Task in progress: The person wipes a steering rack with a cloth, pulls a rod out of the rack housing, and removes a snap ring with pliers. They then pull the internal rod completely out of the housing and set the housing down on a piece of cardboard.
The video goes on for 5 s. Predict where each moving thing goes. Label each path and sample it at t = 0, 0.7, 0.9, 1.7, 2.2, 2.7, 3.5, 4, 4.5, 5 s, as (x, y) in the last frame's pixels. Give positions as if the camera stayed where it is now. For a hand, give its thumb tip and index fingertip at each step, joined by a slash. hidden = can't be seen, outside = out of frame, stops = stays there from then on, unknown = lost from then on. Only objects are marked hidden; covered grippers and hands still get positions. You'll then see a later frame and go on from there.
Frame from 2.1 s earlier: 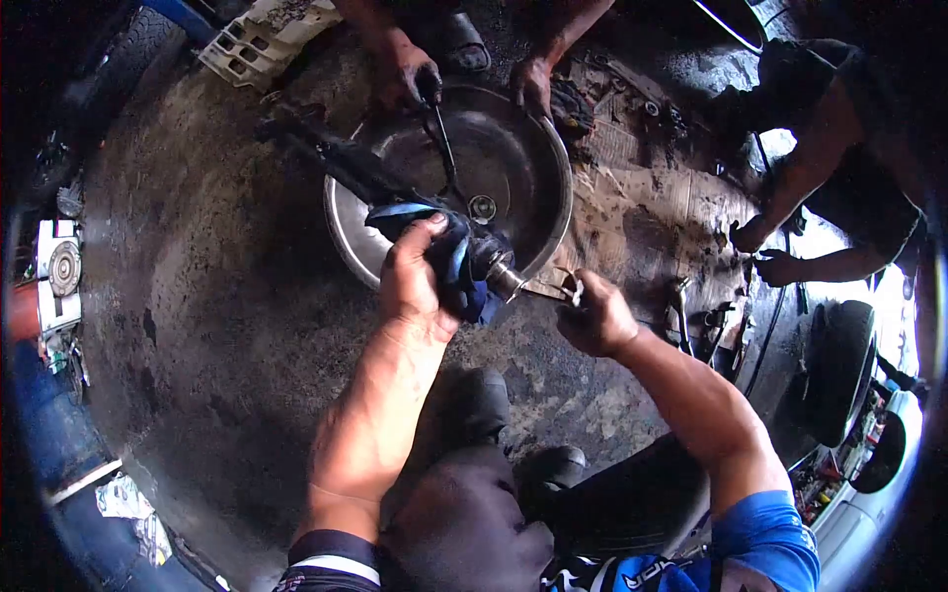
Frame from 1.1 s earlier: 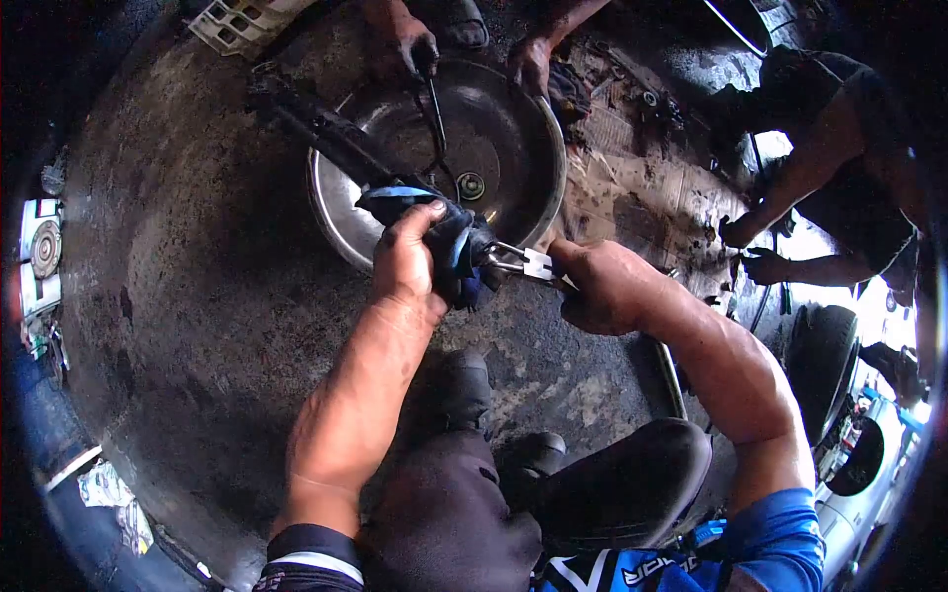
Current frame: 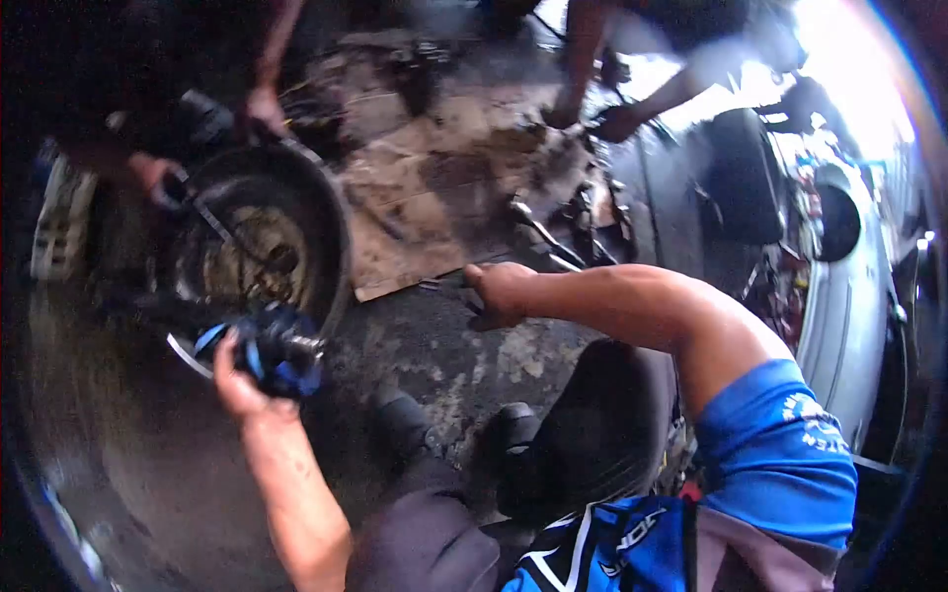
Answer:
black steering rack housing: (193, 318) (212, 321) (185, 327) (173, 328) (168, 331) (166, 332) (170, 334) (169, 332) (178, 338) (155, 353)
blue cloth: (270, 360) (265, 364) (265, 360) (265, 358) (267, 354) (265, 350) (266, 354) (265, 352) (281, 376) (273, 410)
metal-handled screwdriver: hidden (590, 207) (587, 204) (413, 249) (254, 302) (214, 259) (209, 259) (176, 222) (109, 324) (99, 394)
steel rack rod: (308, 351) (294, 349) (301, 347) (304, 350) (304, 349) (305, 348) (304, 349) (303, 350) (314, 374) (295, 396)
left hand: (231, 327)/(249, 309) (224, 330)/(244, 312) (224, 326)/(237, 314) (227, 327)/(239, 319) (232, 325)/(243, 319) (233, 325)/(243, 320) (230, 325)/(240, 321) (228, 324)/(240, 320) (242, 354)/(245, 339) (225, 378)/(235, 356)
right hand: (490, 309)/(469, 271) (583, 224)/(586, 229) (579, 231)/(579, 230) (428, 247)/(419, 248) (326, 247)/(294, 258) (280, 263)/(268, 268) (278, 268)/(270, 272) (270, 280)/(255, 283) (226, 331)/(226, 325) (211, 377)/(209, 369)

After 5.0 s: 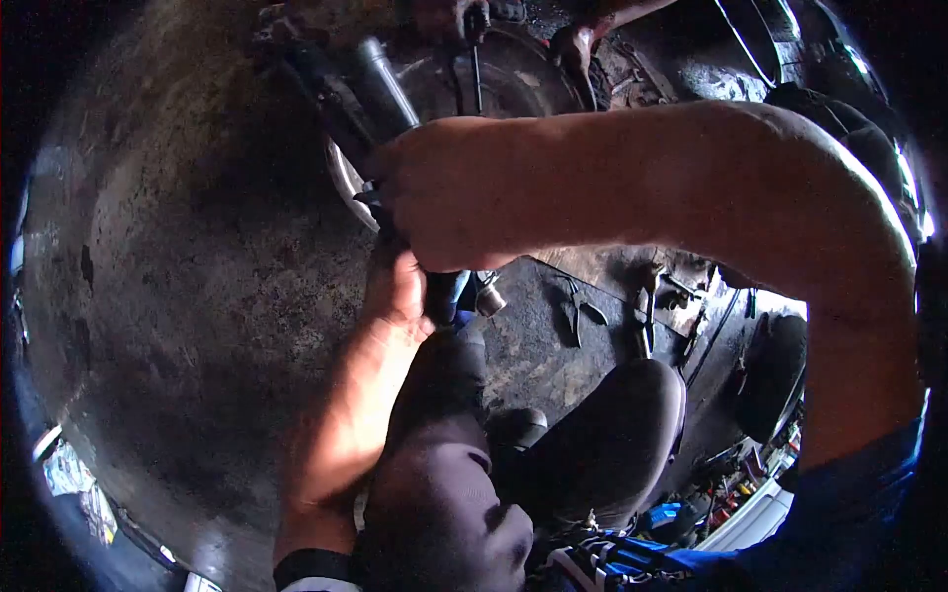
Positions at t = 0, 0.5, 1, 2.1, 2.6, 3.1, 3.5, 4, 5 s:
black steering rack housing: (353, 130) (364, 135) (404, 147) (512, 115) (518, 109) (492, 103) (492, 105) (490, 111) (453, 125)
blue cloth: (447, 293) (435, 285) (459, 263) (525, 211) (532, 208) (512, 205) (508, 212) (498, 212) (473, 235)
snap ring pliers: (579, 308) (579, 308) (579, 308) (572, 299) (525, 263) (520, 276) (500, 284) (496, 271) (546, 207)
metal-handled screwdriver: (394, 101) (439, 76) (625, 250) (618, 293) stops
steel rack rod: (489, 299) (484, 298) (505, 283) (571, 222) (580, 216) (567, 223) (564, 229) (557, 234) (528, 268)
left hand: (430, 226)/(437, 213) (418, 231)/(439, 228) (459, 205)/(460, 200) (530, 137)/(552, 137) (538, 133)/(556, 137) (519, 140)/(537, 139) (506, 140)/(530, 143) (500, 149)/(521, 141) (479, 178)/(498, 172)
right hand: (479, 226)/(489, 219) (486, 214)/(485, 202) (618, 257)/(621, 247) (577, 333)/(592, 300) (503, 318)/(520, 291) (503, 312)/(493, 294) (489, 318)/(485, 309) (464, 317)/(489, 261) (581, 195)/(585, 177)

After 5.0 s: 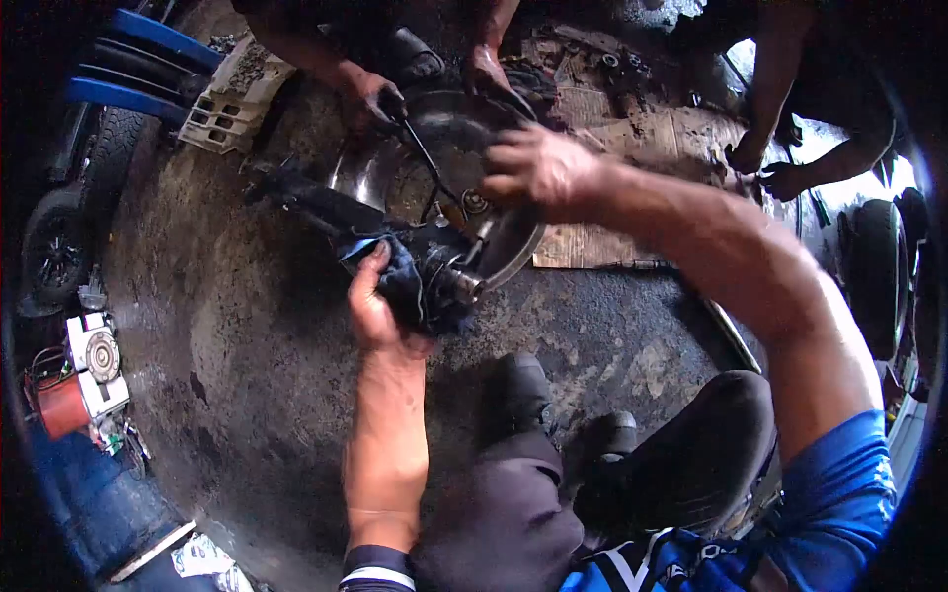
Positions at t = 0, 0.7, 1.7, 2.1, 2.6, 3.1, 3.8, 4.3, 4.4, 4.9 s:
black steering rack housing: (347, 216) (354, 199) (355, 212) (354, 218) (358, 218) (366, 196) (362, 193) (374, 202) (373, 204) (359, 220)
blue cloth: (403, 281) (398, 263) (398, 276) (408, 282) (415, 281) (405, 254) (400, 250) (432, 250) (434, 253) (425, 273)
snap ring pliers: (489, 225) (501, 279) (496, 272) (480, 221) (493, 200) (476, 297) (490, 268) (598, 257) (595, 263) (579, 302)
steel rack rod: (465, 287) (471, 259) (469, 275) (471, 289) (469, 292) (470, 256) (470, 250) (494, 260) (497, 262) hidden
thin wire snap ring: hidden hidden hidden hidden hidden (428, 267) (420, 277) (459, 275) (461, 276) hidden
left hand: (380, 241)/(406, 226) (367, 220)/(398, 198) (369, 237)/(403, 213) (385, 238)/(412, 219) (392, 244)/(416, 229) (375, 213)/(408, 192) (369, 211)/(399, 191) (412, 218)/(421, 206) (416, 219)/(427, 210) (412, 244)/(431, 239)
right hand: (516, 198)/(499, 183) (500, 307)/(495, 283) (512, 283)/(495, 257) (487, 179)/(478, 171) (519, 169)/(512, 155) (470, 318)/(458, 305) (500, 304)/(479, 269) (575, 254)/(608, 222) (549, 247)/(552, 203) (479, 286)/(474, 275)

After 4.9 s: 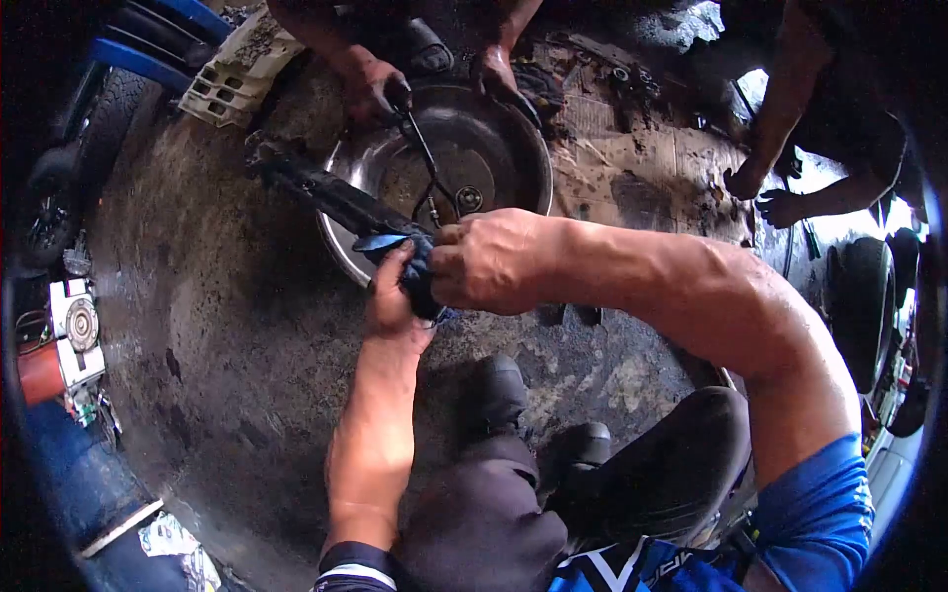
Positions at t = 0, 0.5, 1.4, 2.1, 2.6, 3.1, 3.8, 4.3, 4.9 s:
black steering rack housing: (353, 209) (331, 226) (336, 222) (318, 231) (319, 231) (318, 222) (321, 229) stops
blue cloth: (415, 269) (371, 289) (394, 282) (366, 279) (372, 274) (375, 272) (374, 269) (377, 268) (397, 287)
left hand: (405, 238)/(424, 235) (345, 285)/(403, 252) (370, 268)/(412, 264) (378, 281)/(389, 271) (391, 277)/(399, 277) (394, 269)/(396, 269) (396, 270)/(403, 274) (400, 265)/(405, 270) (393, 272)/(404, 270)
right hand: (469, 288)/(465, 276) (426, 324)/(417, 307) (447, 310)/(434, 300) (419, 348)/(418, 342) (420, 350)/(412, 345) (430, 348)/(420, 347) (436, 349)/(423, 350) (424, 363)/(415, 352) (454, 393)/(426, 376)

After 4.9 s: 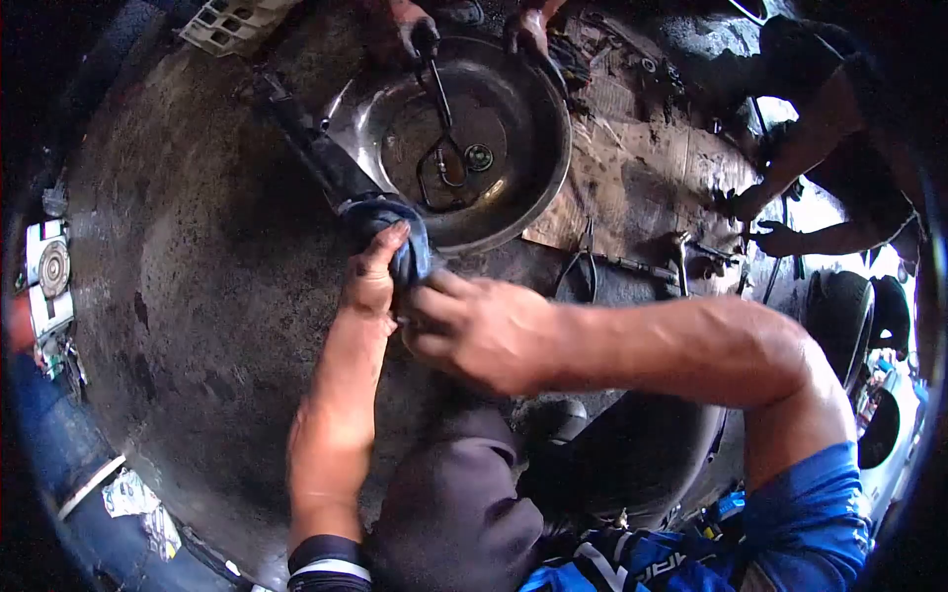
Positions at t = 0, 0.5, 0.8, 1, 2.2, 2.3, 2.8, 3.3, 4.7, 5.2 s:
black steering rack housing: (335, 166) (359, 176) (363, 165) (365, 160) (358, 149) (357, 153) (364, 164) (375, 180) (367, 185) (367, 194)
blue cloth: (403, 237) (407, 257) (398, 253) (401, 232) (376, 267) (376, 270) (374, 269) (392, 256) (410, 276) (406, 286)
steel rack rod: hidden (448, 295) hidden hidden (435, 281) (437, 285) hidden hidden (457, 289) (452, 290)
left hand: (403, 220)/(412, 220) (388, 220)/(415, 218) (369, 205)/(416, 201) (386, 195)/(433, 200) (352, 207)/(408, 174) (353, 212)/(410, 179) (365, 207)/(408, 193) (399, 258)/(412, 228) (383, 226)/(415, 212) (380, 235)/(407, 221)
right hand: (462, 357)/(433, 336) (473, 284)/(453, 267) (461, 262)/(452, 245) (462, 276)/(456, 259) (704, 267)/(649, 224) (702, 269)/(647, 226) (718, 307)/(642, 269) (698, 310)/(651, 292) (467, 277)/(451, 268) (483, 188)/(476, 170)

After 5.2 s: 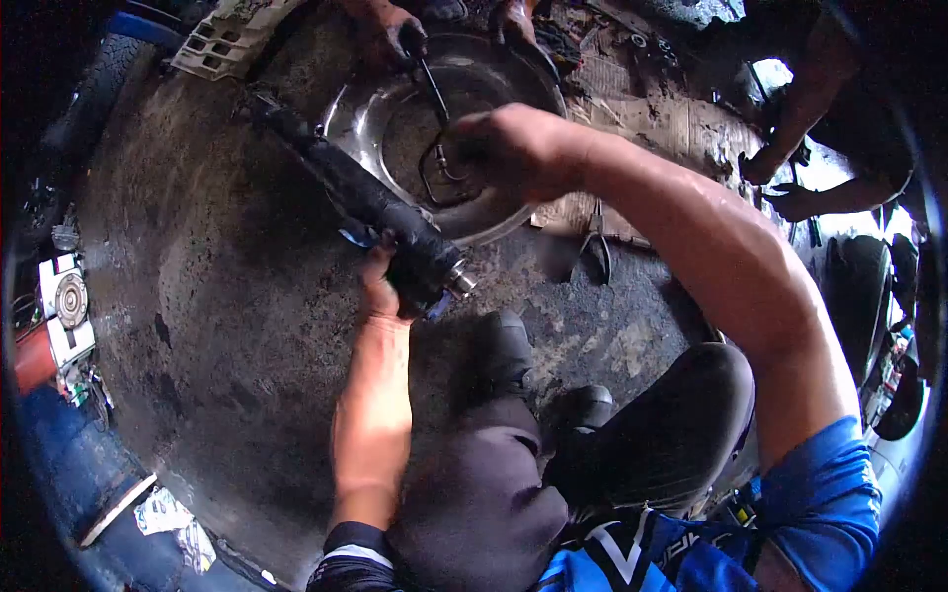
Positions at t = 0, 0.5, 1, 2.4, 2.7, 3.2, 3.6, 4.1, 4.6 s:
black steering rack housing: (367, 195) (377, 190) (370, 177) (433, 158) (460, 157) (470, 147) (461, 155) (439, 161) (442, 158)
blue cloth: (415, 281) (415, 278) (419, 268) (435, 190) (449, 174) (436, 165) (425, 165) (406, 166) (411, 160)
steel rack rod: (461, 281) (464, 273) (481, 250) (618, 208) (615, 186) (608, 188) (593, 196) (573, 181) (585, 182)
left hand: (383, 233)/(410, 218) (380, 218)/(409, 205) (386, 216)/(415, 197) (406, 141)/(417, 147) (419, 121)/(422, 138) (417, 116)/(420, 122) (405, 117)/(416, 125) (378, 128)/(389, 136) (383, 119)/(393, 140)
right hand: (478, 176)/(470, 159) (519, 201)/(526, 192) (463, 264)/(472, 243) (616, 199)/(588, 187) (614, 173)/(602, 186) (607, 163)/(593, 190) (595, 177)/(588, 182) (564, 168)/(569, 172) (605, 163)/(596, 170)

